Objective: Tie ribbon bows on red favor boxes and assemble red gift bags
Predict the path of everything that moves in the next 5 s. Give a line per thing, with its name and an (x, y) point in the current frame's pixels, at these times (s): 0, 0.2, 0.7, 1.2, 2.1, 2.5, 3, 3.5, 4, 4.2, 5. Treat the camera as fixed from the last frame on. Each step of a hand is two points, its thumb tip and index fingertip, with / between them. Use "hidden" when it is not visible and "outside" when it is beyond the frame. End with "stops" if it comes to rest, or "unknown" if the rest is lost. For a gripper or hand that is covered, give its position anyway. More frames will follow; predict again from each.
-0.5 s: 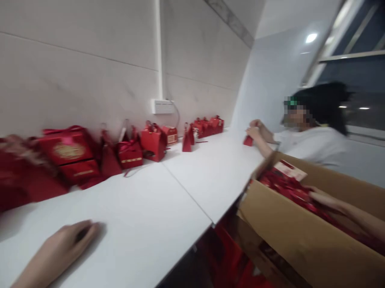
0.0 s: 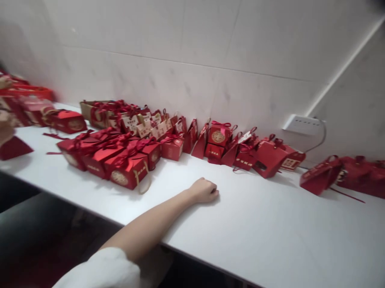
red favor box with gold rope handles and red ribbon: (128, 169) (128, 169) (128, 172) (176, 162) (226, 192) (227, 195) (228, 194) (228, 194) (226, 194) (226, 194) (225, 189)

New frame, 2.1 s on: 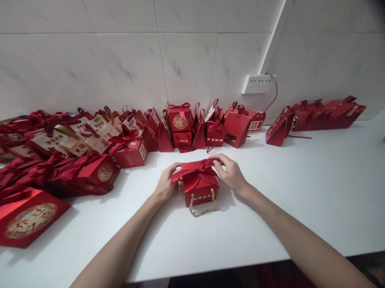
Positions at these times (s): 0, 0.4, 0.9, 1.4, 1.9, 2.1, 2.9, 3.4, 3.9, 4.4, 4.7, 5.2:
red favor box with gold rope handles and red ribbon: (200, 185) (201, 189) (200, 190) (200, 189) (199, 189) (199, 190) (194, 188) (195, 198) (205, 194) (211, 193) (209, 190) (202, 179)
left hand: (182, 170)/(186, 169) (184, 169)/(179, 175) (191, 192)/(192, 181) (188, 178)/(192, 178) (188, 170)/(190, 174) (187, 167)/(188, 172) (138, 146)/(138, 154) (182, 103)/(182, 119) (160, 102)/(153, 119) (201, 183)/(185, 180) (189, 165)/(189, 168) (189, 170)/(184, 171)
right hand: (214, 162)/(208, 162) (207, 172)/(215, 174) (206, 174)/(216, 178) (206, 174)/(217, 178) (205, 176)/(215, 179) (204, 176)/(215, 180) (249, 138)/(252, 143) (207, 113)/(190, 112) (231, 104)/(229, 121) (206, 174)/(227, 173) (218, 176)/(223, 177) (213, 166)/(223, 171)

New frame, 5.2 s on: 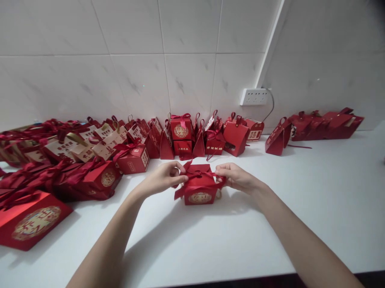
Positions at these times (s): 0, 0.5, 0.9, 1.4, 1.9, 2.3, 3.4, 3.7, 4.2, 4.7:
red favor box with gold rope handles and red ribbon: (200, 186) (198, 194) (198, 196) (198, 196) (200, 197) (204, 201) (206, 208) stops
left hand: (188, 176)/(183, 177) (183, 184)/(168, 193) (181, 197)/(173, 205) (183, 191)/(177, 206) (185, 195)/(179, 208) (190, 203)/(183, 216) (194, 179)/(198, 183) (206, 174)/(211, 178) (198, 179)/(200, 181) (201, 187)/(203, 192)
right hand: (210, 173)/(220, 178) (217, 183)/(216, 180) (210, 182)/(220, 191) (212, 190)/(222, 194) (218, 187)/(226, 193) (204, 188)/(203, 192) (202, 187)/(199, 183) (204, 187)/(200, 184) (202, 184)/(201, 186) (206, 182)/(205, 185)

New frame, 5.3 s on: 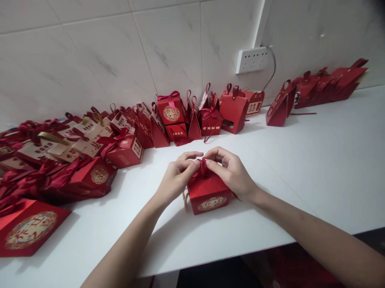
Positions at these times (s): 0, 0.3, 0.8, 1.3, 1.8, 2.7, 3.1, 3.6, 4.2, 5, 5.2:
red favor box with gold rope handles and red ribbon: (208, 190) (210, 189) (211, 189) (212, 188) (212, 189) (212, 187) (212, 186) (211, 186) (211, 186) (218, 189) (219, 190)
left hand: (199, 160)/(199, 181) (199, 162)/(199, 180) (199, 162)/(203, 179) (197, 161)/(201, 179) (196, 160)/(197, 175) (200, 169)/(198, 174) (202, 170)/(197, 175) (197, 175)/(190, 179) (194, 181)/(187, 182) (198, 184)/(197, 185) (205, 174)/(198, 184)
right hand: (206, 161)/(205, 162) (207, 161)/(206, 159) (215, 169)/(212, 170) (207, 167)/(208, 172) (210, 168)/(211, 171) (210, 169)/(212, 174) (210, 180)/(213, 174) (216, 175)/(216, 179) (230, 181)/(229, 188) (203, 166)/(208, 170) (204, 165)/(208, 170)

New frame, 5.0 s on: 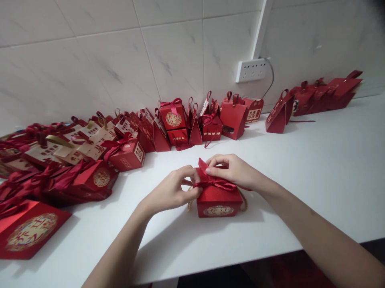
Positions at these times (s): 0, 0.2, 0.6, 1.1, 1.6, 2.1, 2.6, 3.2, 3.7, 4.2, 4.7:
red favor box with gold rope handles and red ribbon: (218, 194) (219, 195) (220, 195) (221, 195) (221, 197) (219, 197) (220, 194) (216, 189) (216, 189) (213, 186) (214, 189)
left hand: (199, 188)/(198, 190) (205, 179)/(198, 189) (210, 189)/(204, 193) (210, 190)/(218, 183) (210, 193)/(225, 182) (212, 192)/(221, 177) (203, 188)/(201, 190) (200, 185)/(194, 194) (197, 184)/(193, 192) (196, 181)/(190, 188) (193, 182)/(187, 188)
right hand: (204, 171)/(209, 175) (204, 170)/(208, 175) (210, 162)/(211, 164) (231, 177)/(241, 182) (212, 163)/(213, 161) (219, 187)/(229, 183) (222, 175)/(236, 187) (225, 170)/(234, 184) (226, 170)/(224, 177) (229, 172)/(241, 183) (235, 177)/(249, 187)

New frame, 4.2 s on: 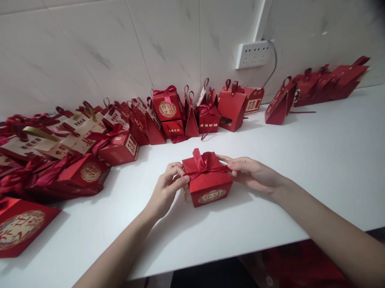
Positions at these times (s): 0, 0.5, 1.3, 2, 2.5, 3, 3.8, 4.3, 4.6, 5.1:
red favor box with gold rope handles and red ribbon: (208, 181) (208, 184) (179, 211) (185, 219) (188, 220) (188, 220) (185, 232) (185, 236) (187, 234) (190, 236)
left hand: (189, 176)/(183, 183) (186, 176)/(180, 183) (165, 198)/(171, 188) (174, 205)/(181, 197) (185, 197)/(182, 195) (185, 195)/(181, 198) (163, 191)/(155, 217) (157, 219)/(154, 240) (157, 218)/(157, 237) (158, 215)/(159, 227)
right hand: (224, 166)/(237, 177) (231, 171)/(245, 181) (200, 212)/(207, 234) (221, 229)/(225, 253) (179, 257)/(193, 277) (197, 256)/(218, 284) (192, 201)/(207, 210) (199, 206)/(216, 219) (205, 202)/(216, 212) (218, 201)/(218, 216)

